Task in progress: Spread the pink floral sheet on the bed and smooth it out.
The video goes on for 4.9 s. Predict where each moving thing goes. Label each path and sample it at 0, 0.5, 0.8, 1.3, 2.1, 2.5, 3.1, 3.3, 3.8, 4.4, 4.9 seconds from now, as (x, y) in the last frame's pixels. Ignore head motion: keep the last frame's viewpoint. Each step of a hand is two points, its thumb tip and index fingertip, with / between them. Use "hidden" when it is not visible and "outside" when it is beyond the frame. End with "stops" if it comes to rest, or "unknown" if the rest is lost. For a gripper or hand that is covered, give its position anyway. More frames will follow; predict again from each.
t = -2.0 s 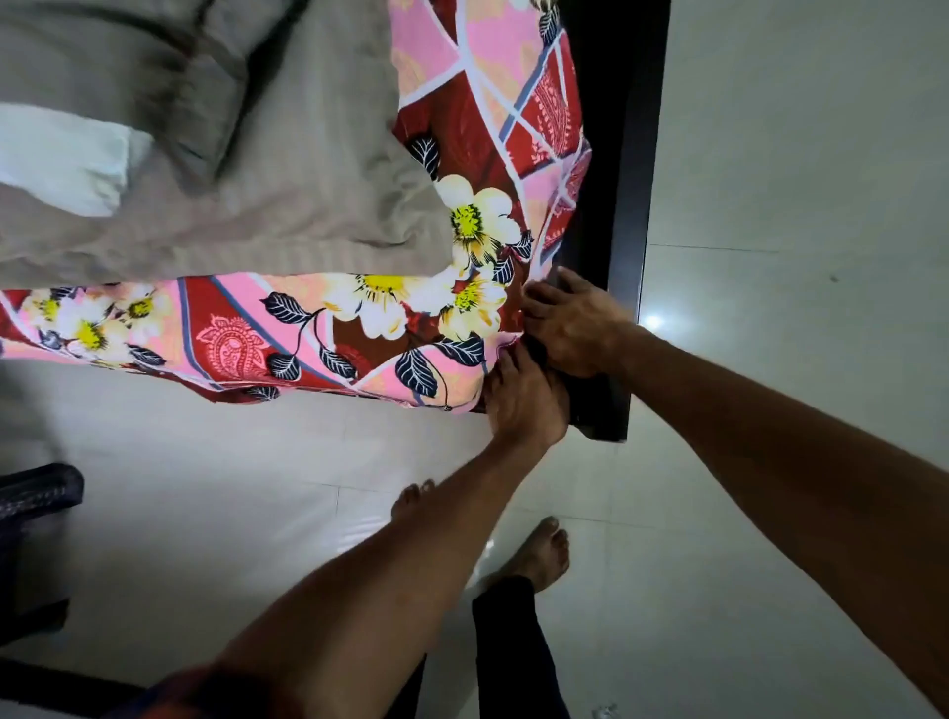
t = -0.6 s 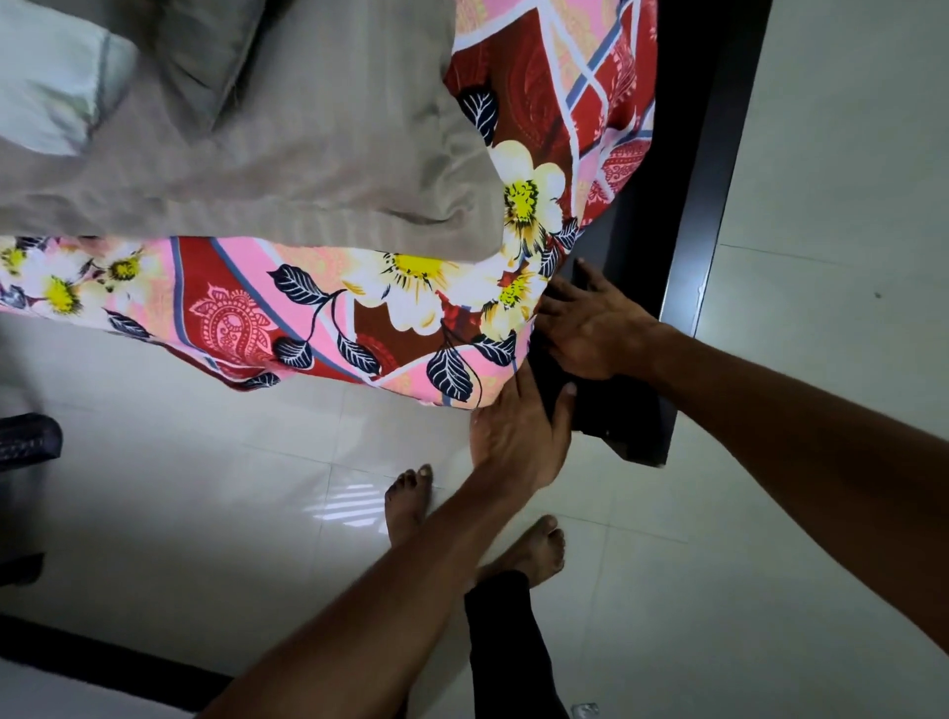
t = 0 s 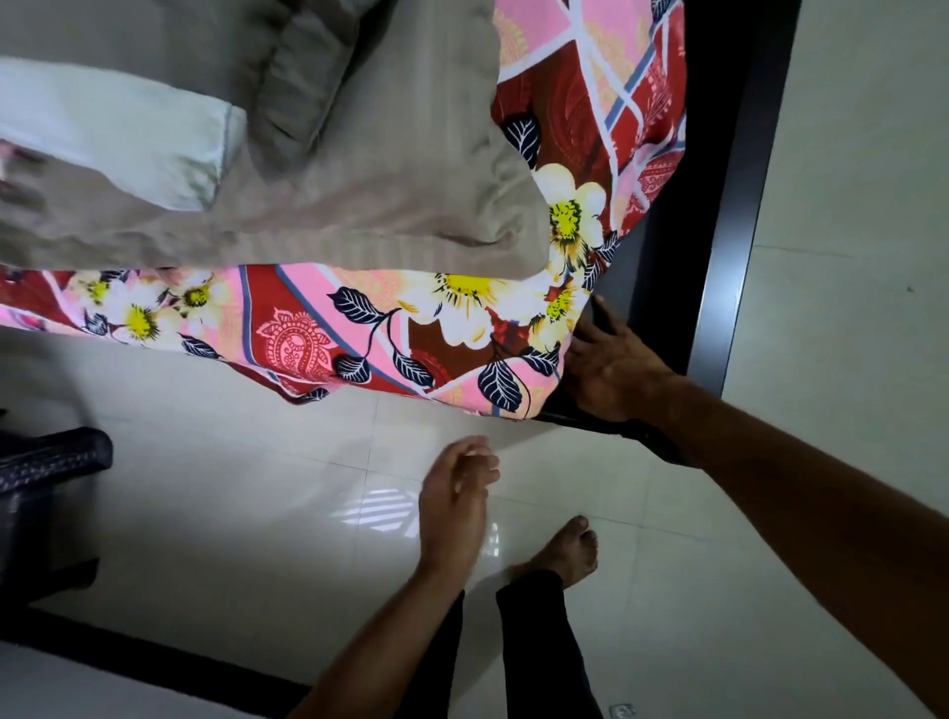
pink floral bedsheet: (504, 311) (490, 310) (486, 313) (494, 313) (485, 318) (414, 307) (409, 303) (413, 308) (499, 301) (340, 311) (131, 287)
left hand: (489, 454)/(490, 443) (404, 376)/(483, 371) (417, 366)/(472, 336) (405, 366)/(472, 340) (558, 424)/(561, 439) (585, 323)/(585, 233) (581, 318)/(581, 233) (581, 319)/(585, 237) (475, 376)/(466, 301) (386, 481)/(373, 428) (277, 406)/(277, 357)
right hand: (556, 383)/(539, 350) (579, 432)/(557, 385) (542, 423)/(536, 393) (551, 438)/(535, 406) (592, 385)/(579, 368) (563, 362)/(547, 313) (578, 332)/(547, 287) (586, 330)/(561, 297) (564, 396)/(559, 377) (458, 530)/(465, 475) (284, 404)/(315, 370)

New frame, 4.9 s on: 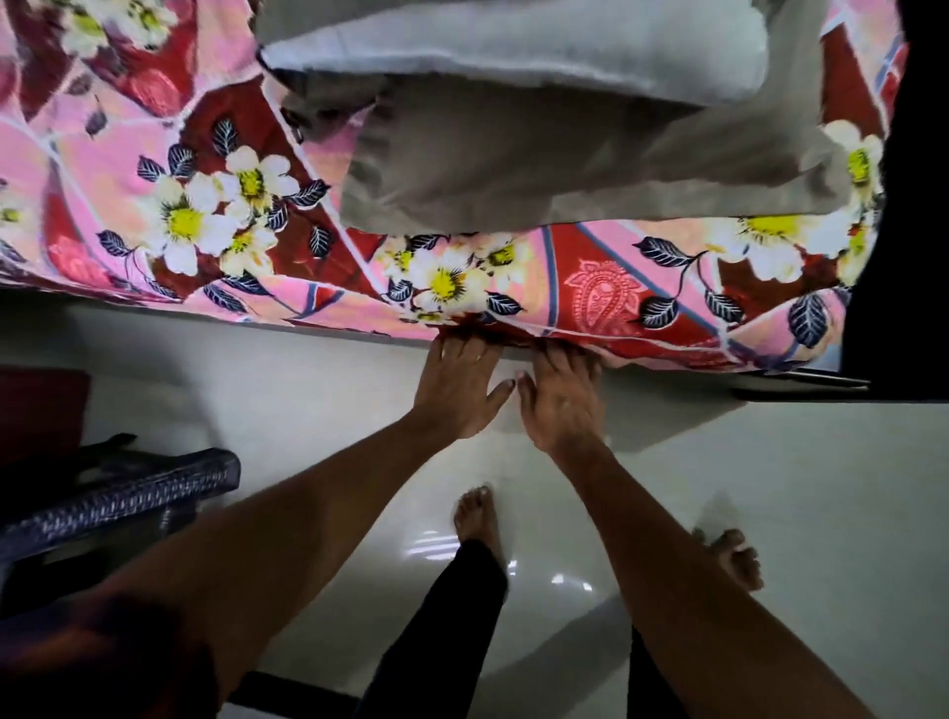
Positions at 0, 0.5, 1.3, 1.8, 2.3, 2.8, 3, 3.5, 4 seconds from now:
pink floral bedsheet: (400, 267) (408, 272) (390, 264) (286, 228) (227, 200) (222, 211) (222, 205) (223, 210) (205, 200)
left hand: (510, 378)/(499, 336) (505, 386)/(498, 342) (435, 381)/(425, 333) (381, 374)/(374, 325) (372, 346)/(371, 323) (351, 368)/(356, 318) (372, 343)/(370, 309) (321, 361)/(326, 316) (293, 373)/(290, 318)
right hand: (524, 373)/(539, 345) (518, 378)/(531, 337) (498, 370)/(516, 338) (428, 377)/(442, 318) (367, 353)/(381, 336) (365, 360)/(387, 320) (370, 347)/(383, 325) (360, 345)/(375, 324) (330, 362)/(346, 320)

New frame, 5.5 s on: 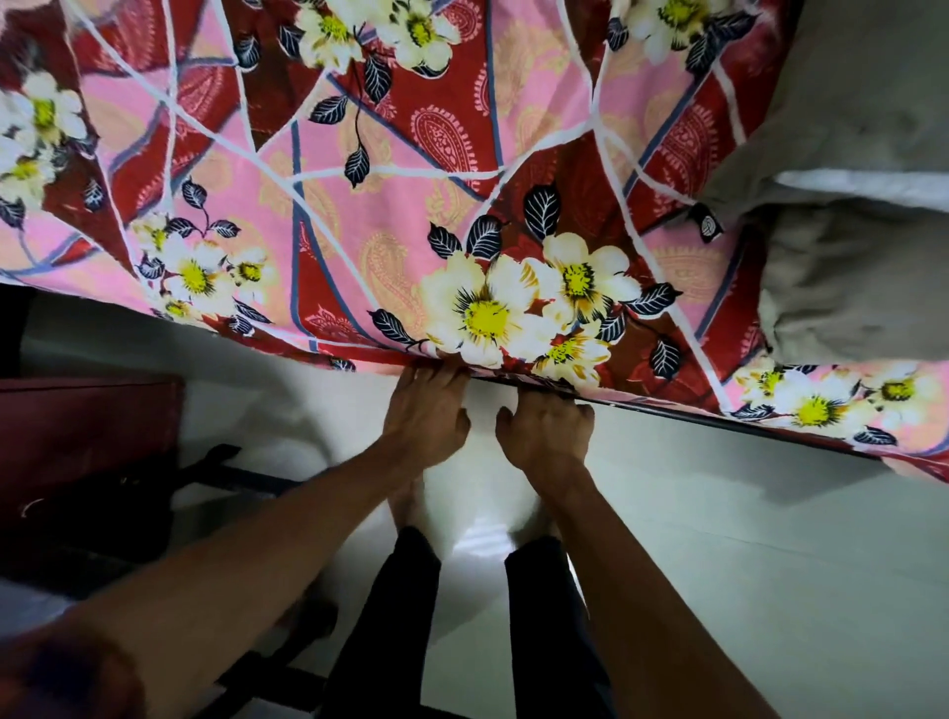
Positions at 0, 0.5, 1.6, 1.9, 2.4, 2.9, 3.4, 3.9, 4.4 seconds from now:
pink floral bedsheet: (437, 215) (383, 186) (379, 185) (367, 189) (348, 181) (302, 176) (295, 183) (233, 137) (113, 50)
left hand: (457, 418)/(460, 371) (415, 424)/(423, 361) (396, 414)/(418, 359) (361, 410)/(373, 348) (331, 394)/(334, 340) (273, 360)/(283, 333) (258, 364)/(259, 333) (77, 307)/(81, 305) outside
right hand: (508, 406)/(526, 388) (475, 402)/(495, 389) (405, 420)/(428, 369) (408, 401)/(425, 360) (373, 392)/(394, 351) (329, 385)/(347, 343) (275, 373)/(302, 346) (191, 374)/(226, 367) outside

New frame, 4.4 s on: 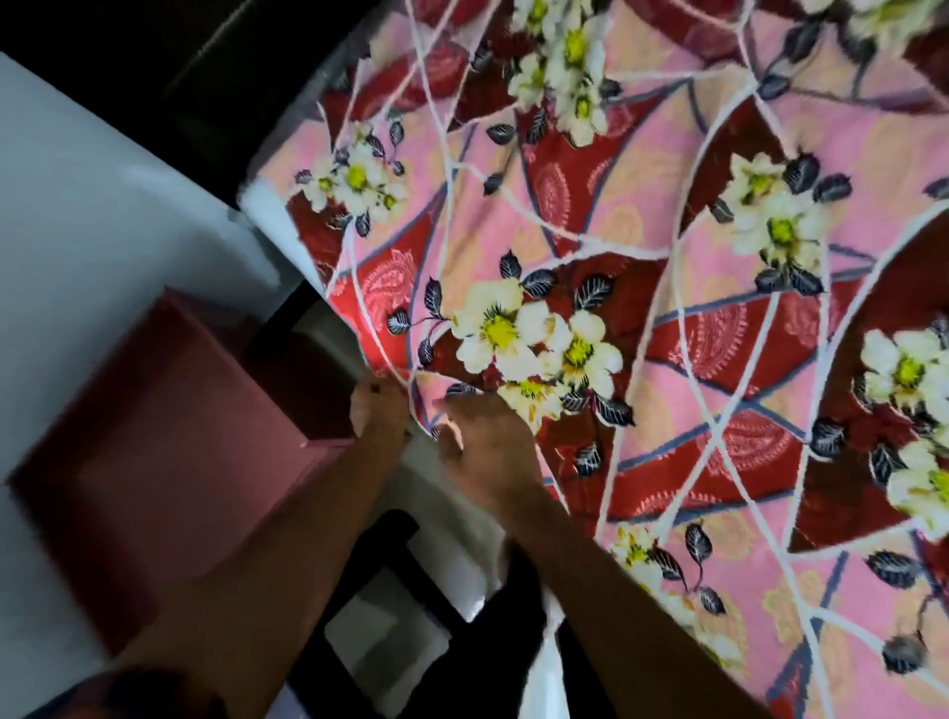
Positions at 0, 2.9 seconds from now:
pink floral bedsheet: (667, 319) (438, 173)
left hand: (387, 374)/(398, 388) (254, 233)/(260, 227)
right hand: (451, 429)/(441, 405) (276, 222)/(278, 184)

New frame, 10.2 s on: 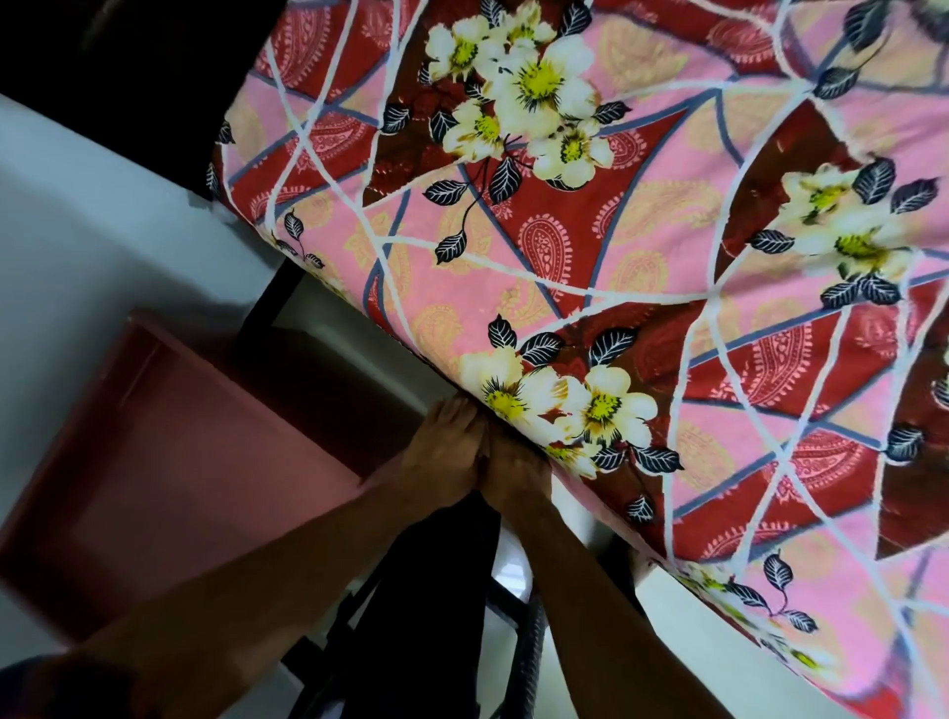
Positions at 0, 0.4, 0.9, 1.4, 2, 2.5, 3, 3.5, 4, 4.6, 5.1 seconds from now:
pink floral bedsheet: (652, 282) (666, 289) (665, 310) (663, 320) (668, 323) (672, 324) (697, 346) (728, 378) (747, 403) (762, 420) (797, 441)
left hand: (479, 476)/(478, 428) (494, 466)/(496, 416) (516, 496)/(515, 433) (542, 514)/(545, 457) (551, 539)/(566, 481) (579, 551)/(591, 506) (603, 554)/(595, 495) (628, 588)/(626, 519) (655, 620)/(656, 556) (675, 628)/(676, 576) (701, 636)/(696, 569)
right hand: (479, 455)/(485, 444) (511, 513)/(525, 454) (536, 522)/(546, 475) (546, 531)/(559, 478) (579, 532)/(582, 502) (580, 577)/(593, 529) (617, 609)/(627, 552) (639, 637)/(653, 567) (669, 616)/(671, 564) (681, 625)/(690, 577) (741, 679)/(725, 619)

